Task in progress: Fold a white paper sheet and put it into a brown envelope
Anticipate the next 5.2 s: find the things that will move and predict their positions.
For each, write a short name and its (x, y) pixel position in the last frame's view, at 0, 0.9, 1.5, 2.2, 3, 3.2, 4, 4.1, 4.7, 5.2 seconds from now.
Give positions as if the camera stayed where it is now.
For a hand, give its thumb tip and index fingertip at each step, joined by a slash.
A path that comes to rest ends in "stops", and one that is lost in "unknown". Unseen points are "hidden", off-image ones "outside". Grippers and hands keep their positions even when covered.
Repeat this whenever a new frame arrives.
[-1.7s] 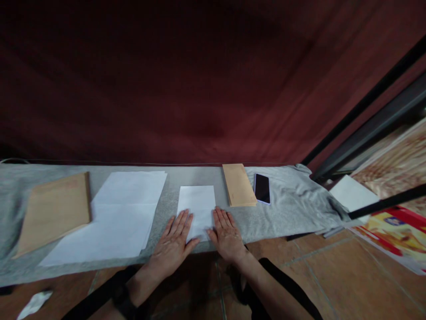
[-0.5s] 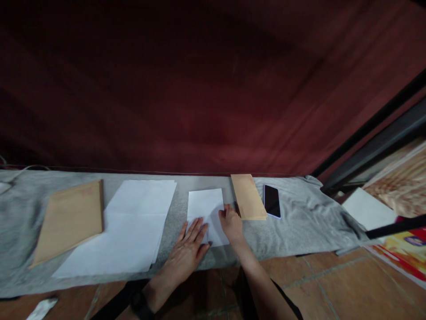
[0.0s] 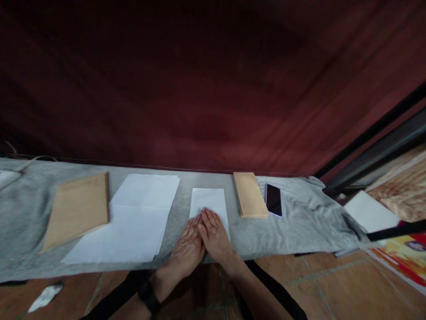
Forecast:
left hand: (203, 240)/(208, 222) (201, 245)/(206, 231) (193, 242)/(204, 230) (211, 243)/(211, 226) (208, 239)/(204, 216) (208, 243)/(205, 219) (201, 238)/(198, 218) (201, 238)/(198, 218) (206, 241)/(204, 220) (211, 247)/(211, 226)
right hand: (202, 227)/(202, 213) (217, 241)/(223, 221) (209, 244)/(211, 225) (216, 239)/(209, 227) (215, 245)/(214, 225) (215, 243)/(214, 225) (218, 234)/(226, 217) (219, 235)/(227, 218) (223, 238)/(226, 220) (227, 259)/(226, 232)

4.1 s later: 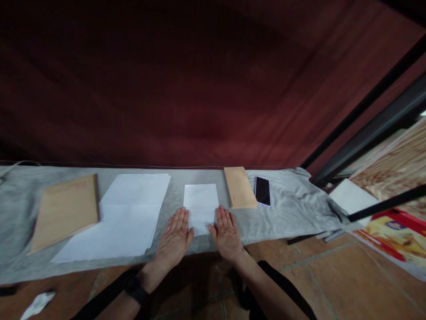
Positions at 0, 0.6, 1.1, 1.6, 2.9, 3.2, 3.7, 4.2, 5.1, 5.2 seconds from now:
left hand: (192, 230)/(189, 212) (197, 233)/(195, 213) (202, 238)/(202, 218) (217, 223)/(222, 210) (204, 232)/(202, 212) (197, 234)/(190, 215) (192, 237)/(203, 223) (190, 233)/(200, 223) (187, 229)/(190, 228) (187, 228)/(191, 228)
right hand: (210, 227)/(217, 210) (214, 229)/(217, 212) (218, 248)/(217, 223) (219, 252)/(216, 226) (214, 228)/(214, 213) (214, 233)/(215, 214) (214, 237)/(215, 215) (218, 232)/(215, 216) (219, 228)/(210, 222) (219, 227)/(209, 221)

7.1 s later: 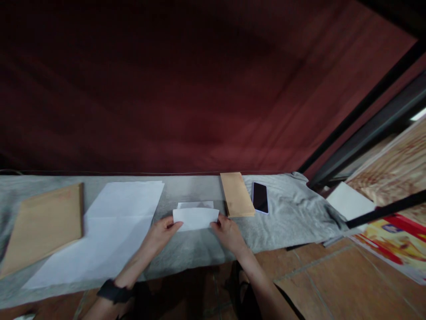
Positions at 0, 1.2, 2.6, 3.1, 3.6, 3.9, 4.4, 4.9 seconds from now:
right hand: (213, 224)/(213, 221) (214, 220)/(215, 206) (194, 227)/(197, 211) (195, 225)/(199, 210) (202, 221)/(205, 207) (203, 220)/(208, 206) (195, 227)/(197, 212) (205, 221)/(211, 206)

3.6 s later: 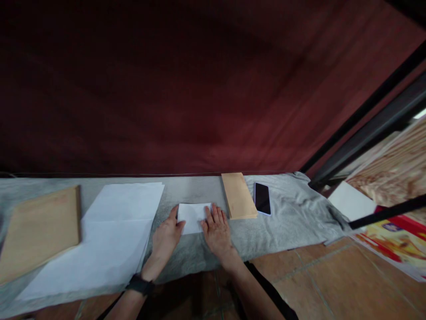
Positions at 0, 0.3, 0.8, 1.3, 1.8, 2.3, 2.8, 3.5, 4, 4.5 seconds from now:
folded white paper sheet: (195, 218) (196, 218) (197, 218) (196, 218) (197, 217) (200, 218) (199, 229) stops
left hand: (181, 221)/(177, 208) (181, 222)/(178, 212) (180, 223)/(178, 214) (180, 222)/(176, 215) (181, 222)/(178, 227) (182, 230)/(182, 228) (178, 232)/(187, 230) (209, 235)/(207, 217) (196, 224)/(191, 210) (194, 224)/(184, 209)
right hand: (203, 223)/(207, 208) (205, 223)/(209, 208) (197, 230)/(198, 215) (207, 223)/(213, 208) (213, 220)/(221, 202) (211, 231)/(204, 222) (223, 242)/(205, 228) (220, 232)/(210, 220) (203, 224)/(206, 210) (207, 218)/(214, 204)

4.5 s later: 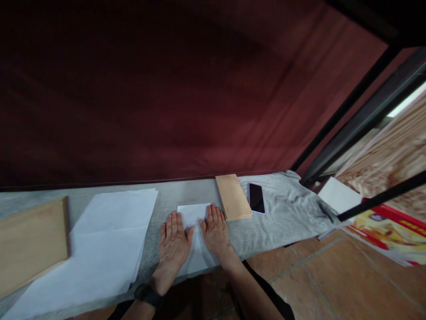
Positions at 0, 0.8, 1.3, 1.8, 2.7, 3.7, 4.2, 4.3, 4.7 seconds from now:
folded white paper sheet: (195, 236) (194, 240) (192, 240) (191, 242) (183, 229) (188, 241) (187, 240) (186, 240) (185, 244)
left hand: (190, 228)/(179, 214) (185, 240)/(179, 222) (177, 230)/(174, 216) (176, 230)/(178, 222) (165, 224)/(180, 217) (200, 237)/(205, 223) (183, 229)/(184, 214) (180, 229)/(178, 215) (173, 233)/(176, 218)
right hand: (203, 221)/(209, 207) (206, 229)/(210, 213) (210, 224)/(211, 208) (209, 219)/(208, 212) (210, 227)/(209, 227) (214, 232)/(202, 234) (196, 229)/(196, 216) (200, 227)/(200, 213) (211, 226)/(206, 218)

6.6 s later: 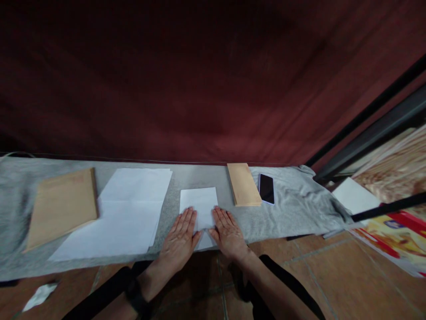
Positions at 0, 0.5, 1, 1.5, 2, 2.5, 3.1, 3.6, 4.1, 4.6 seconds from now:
left hand: (200, 233)/(195, 213) (194, 245)/(204, 228) (185, 238)/(203, 225) (191, 235)/(205, 220) (202, 228)/(205, 210) (199, 229)/(194, 209) (193, 231)/(184, 210) (211, 238)/(211, 215) (202, 237)/(209, 220) (192, 239)/(192, 218)
right hand: (211, 229)/(213, 211) (217, 229)/(219, 213) (207, 243)/(205, 221) (205, 243)/(205, 219) (205, 226)/(206, 210) (212, 226)/(216, 208) (217, 227)/(219, 210) (218, 226)/(219, 210) (204, 235)/(203, 215) (216, 235)/(217, 215)

